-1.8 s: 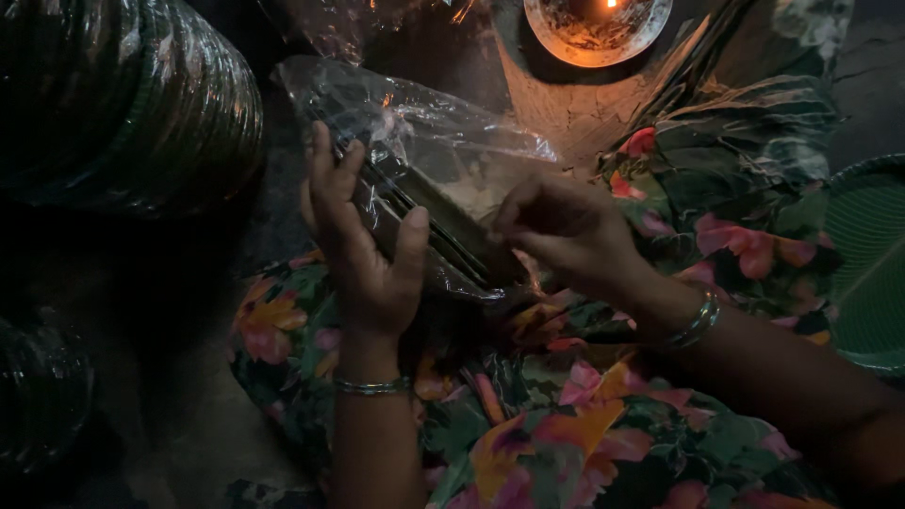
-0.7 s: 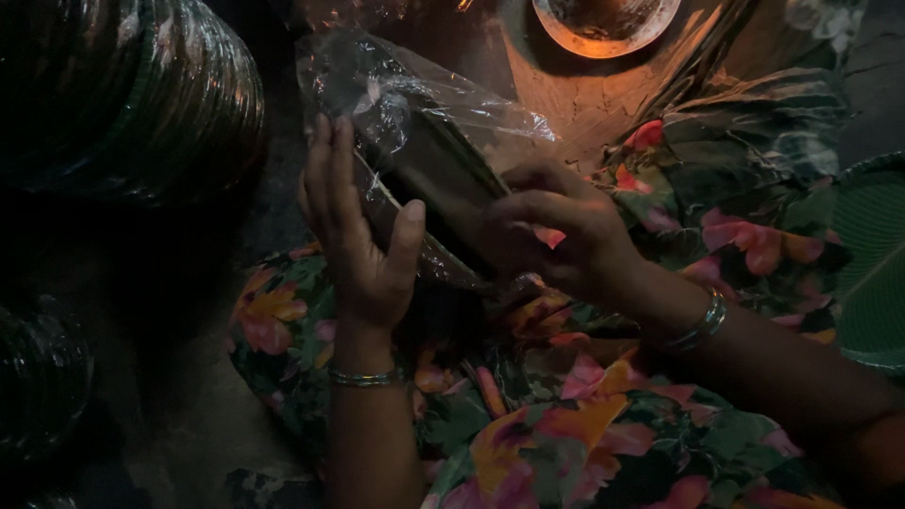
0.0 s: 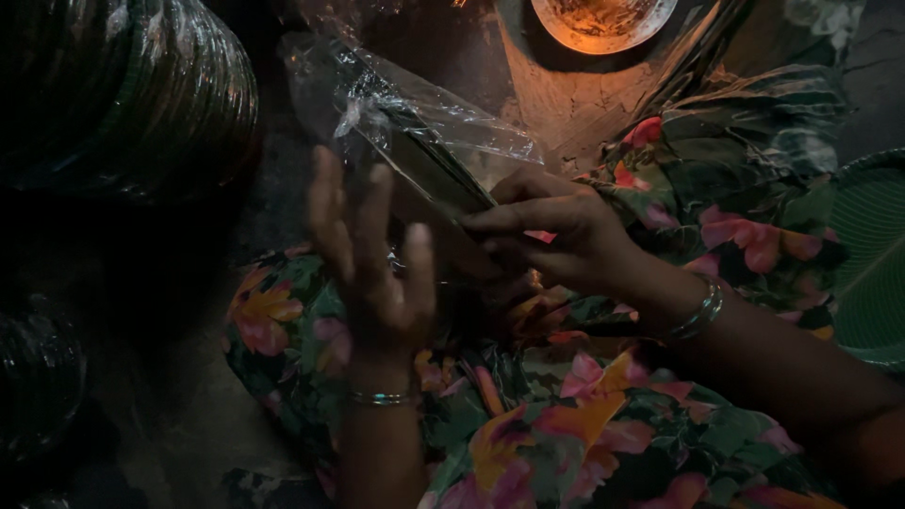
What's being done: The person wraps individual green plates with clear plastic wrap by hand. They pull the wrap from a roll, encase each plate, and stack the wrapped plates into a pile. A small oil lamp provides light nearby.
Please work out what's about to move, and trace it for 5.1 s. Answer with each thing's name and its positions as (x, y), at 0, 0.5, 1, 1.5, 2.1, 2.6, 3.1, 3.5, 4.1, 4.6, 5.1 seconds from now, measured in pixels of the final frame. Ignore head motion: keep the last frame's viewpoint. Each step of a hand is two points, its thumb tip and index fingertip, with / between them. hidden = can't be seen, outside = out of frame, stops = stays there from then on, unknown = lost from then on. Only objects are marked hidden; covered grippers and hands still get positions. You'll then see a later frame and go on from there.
plastic-wrapped pack of green plates: (417, 163) (413, 171) (410, 173) (394, 167) (402, 173) (397, 167) (397, 167) (392, 167) (391, 173) (371, 175) (371, 171)
left hand: (415, 227)/(373, 169) (469, 242)/(360, 176) (406, 262)/(342, 185) (441, 242)/(350, 190) (469, 239)/(414, 208) (446, 238)/(414, 218) (447, 241)/(411, 218) (458, 257)/(403, 220) (405, 270)/(353, 207) (410, 266)/(326, 212) (422, 253)/(365, 208)
right hand: (493, 252)/(471, 225) (480, 275)/(455, 199) (503, 240)/(479, 184) (503, 227)/(477, 194) (492, 236)/(501, 211) (487, 259)/(480, 218) (483, 251)/(477, 227) (484, 251)/(483, 228) (496, 239)/(502, 207) (489, 244)/(470, 223) (497, 235)/(493, 197)

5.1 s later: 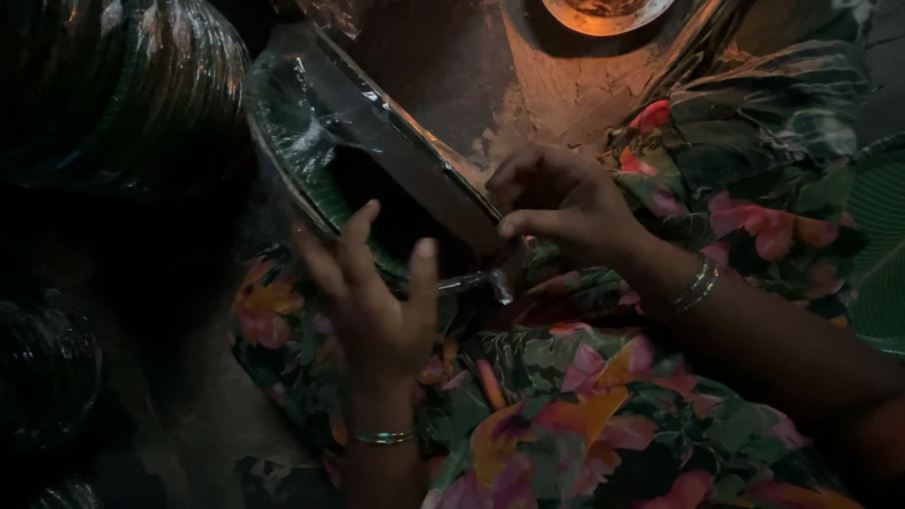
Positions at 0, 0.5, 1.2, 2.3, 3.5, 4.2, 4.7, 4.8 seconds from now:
plastic-wrapped pack of green plates: (375, 163) (377, 162) (384, 157) (387, 143) (387, 146) (390, 144) (386, 150) (385, 150)
left hand: (427, 246)/(369, 201) (480, 257)/(367, 202) (497, 277)/(379, 198) (452, 249)/(439, 244) (457, 248)/(410, 219) (444, 246)/(419, 220) (478, 251)/(420, 225) (465, 255)/(418, 231)
right hand: (504, 228)/(500, 188) (509, 216)/(511, 206) (510, 231)/(505, 226) (477, 263)/(463, 233) (504, 232)/(517, 204) (505, 236)/(513, 219) (503, 228)/(512, 215) (503, 225)/(514, 211)

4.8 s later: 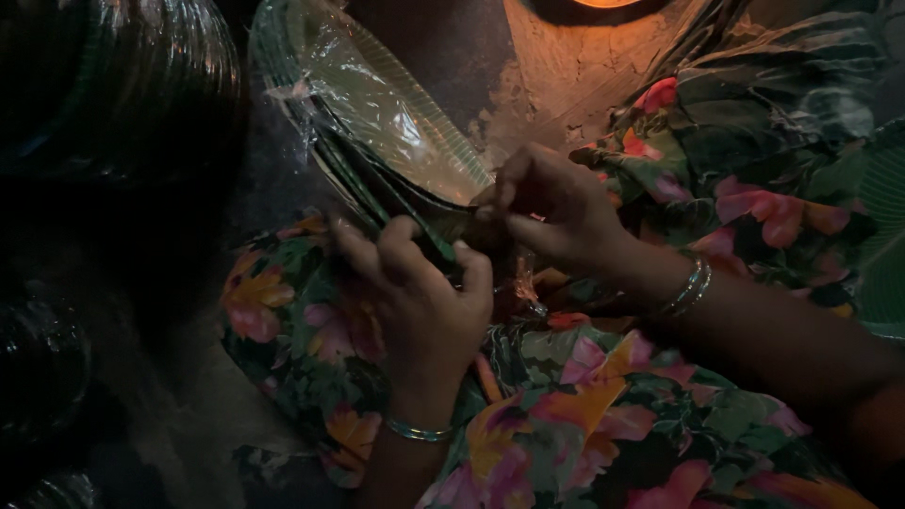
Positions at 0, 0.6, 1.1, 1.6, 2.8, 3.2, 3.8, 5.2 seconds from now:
plastic-wrapped pack of green plates: (371, 139) (381, 144) (437, 236) (473, 261) (498, 205) (498, 208) (471, 175) (456, 110)
green leaf-patterned plate: hidden (393, 147) (440, 267) (469, 314) hidden outside outside outside
left hand: (457, 246)/(407, 223) (441, 252)/(344, 206) (320, 275)/(271, 224) (329, 271)/(317, 257) (401, 269)/(396, 262) (418, 328)/(407, 304) (266, 191)/(249, 185) (400, 207)/(396, 201)
right hand: (495, 214)/(506, 200) (493, 274)/(470, 247) (538, 403)/(519, 364) (622, 448)/(594, 428) unknown

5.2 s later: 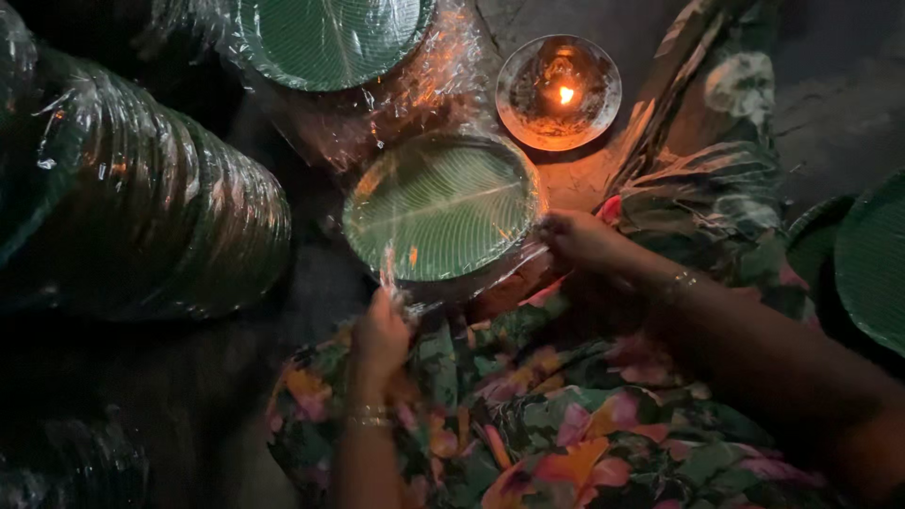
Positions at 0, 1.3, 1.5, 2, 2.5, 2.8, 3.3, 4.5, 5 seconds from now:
plastic-wrapped pack of green plates: (444, 212) (491, 200) (498, 200) (471, 221) (482, 254) (478, 252) (475, 216) (467, 204) (443, 239)
left hand: (403, 297)/(399, 292) (420, 116)/(416, 125) (436, 102)/(431, 113) (386, 142)/(390, 153) (385, 192)/(371, 188) (346, 192)/(349, 196) (372, 208)/(367, 207) (398, 225)/(359, 216) (361, 278)/(336, 244)
right hand: (528, 242)/(527, 237) (555, 125)/(555, 116) (568, 122)/(583, 119) (530, 184)/(514, 159) (393, 214)/(392, 188) (391, 224)/(385, 197) (547, 121)/(540, 126) (549, 112)/(547, 116) (529, 193)/(536, 178)

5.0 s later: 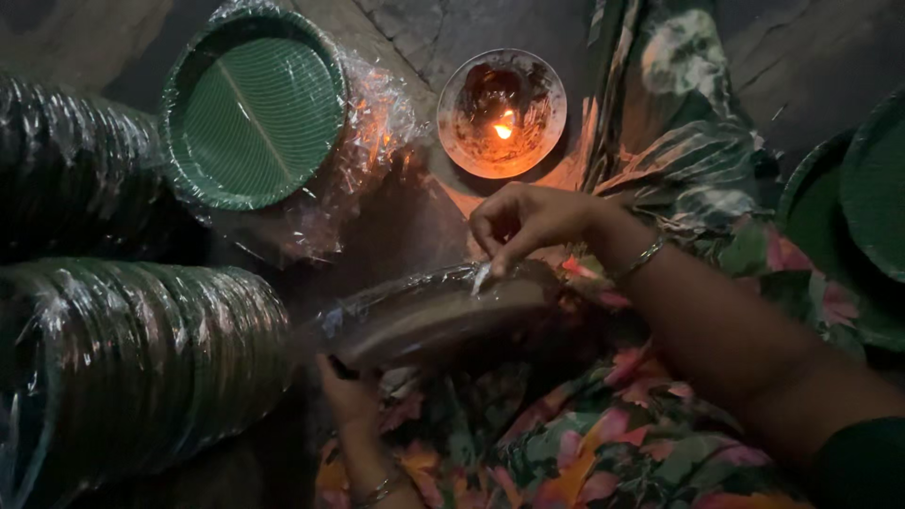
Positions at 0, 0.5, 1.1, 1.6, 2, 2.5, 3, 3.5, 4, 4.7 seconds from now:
plastic-wrapped pack of green plates: (438, 318) (434, 317) (386, 301) (409, 251) (410, 281) (313, 193) (453, 246) (454, 251) (451, 303) (462, 245)
left hand: (378, 360)/(346, 335) (382, 360)/(339, 338) (386, 365)/(344, 369) (396, 344)/(376, 333) (359, 380)/(354, 374) (246, 330)/(255, 326) (347, 238)/(346, 234) (340, 240)/(343, 242) (413, 228)/(408, 218) (410, 287)/(376, 280)
right hand: (499, 277)/(503, 256) (472, 289)/(434, 257) (472, 254)/(445, 191) (517, 243)/(522, 246) (552, 239)/(525, 212) (485, 193)/(488, 204) (513, 153)/(507, 149) (509, 148)/(523, 139) (439, 240)/(432, 231) (516, 135)/(518, 142)

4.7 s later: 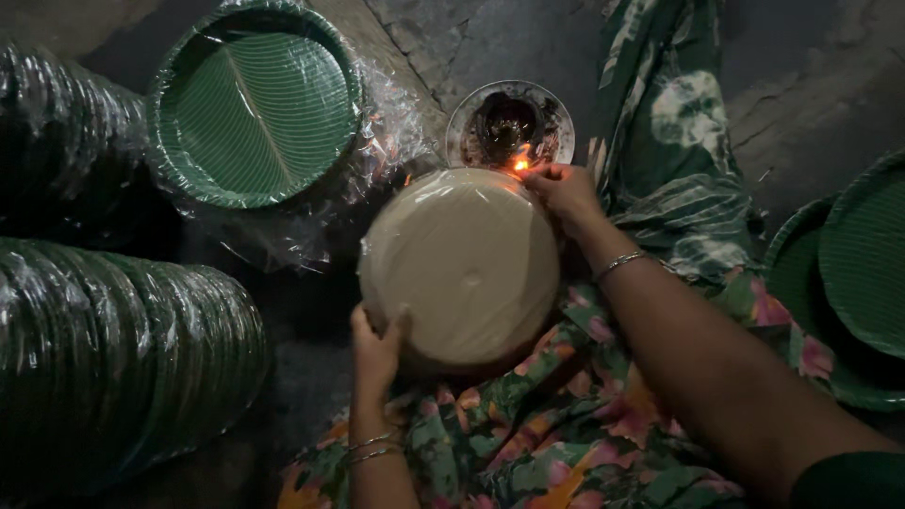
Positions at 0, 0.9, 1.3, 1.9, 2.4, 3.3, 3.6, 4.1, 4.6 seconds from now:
plastic-wrapped pack of green plates: (460, 271) outside outside outside outside outside outside outside outside
tall stack of wrapped green plates: (127, 361) (127, 361) (127, 361) (116, 411) (78, 372) (52, 390) (72, 401) outside outside
left hand: (404, 309)/(368, 298) outside (59, 462)/outside outside (36, 472)/(27, 463) outside (35, 492)/(19, 507) (79, 454)/(62, 467) (250, 211)/(272, 232)
right hand: (522, 173)/(523, 180) outside outside outside outside (108, 202)/(139, 212) (222, 185)/(235, 193) (228, 279)/(215, 242) (506, 235)/(493, 229)

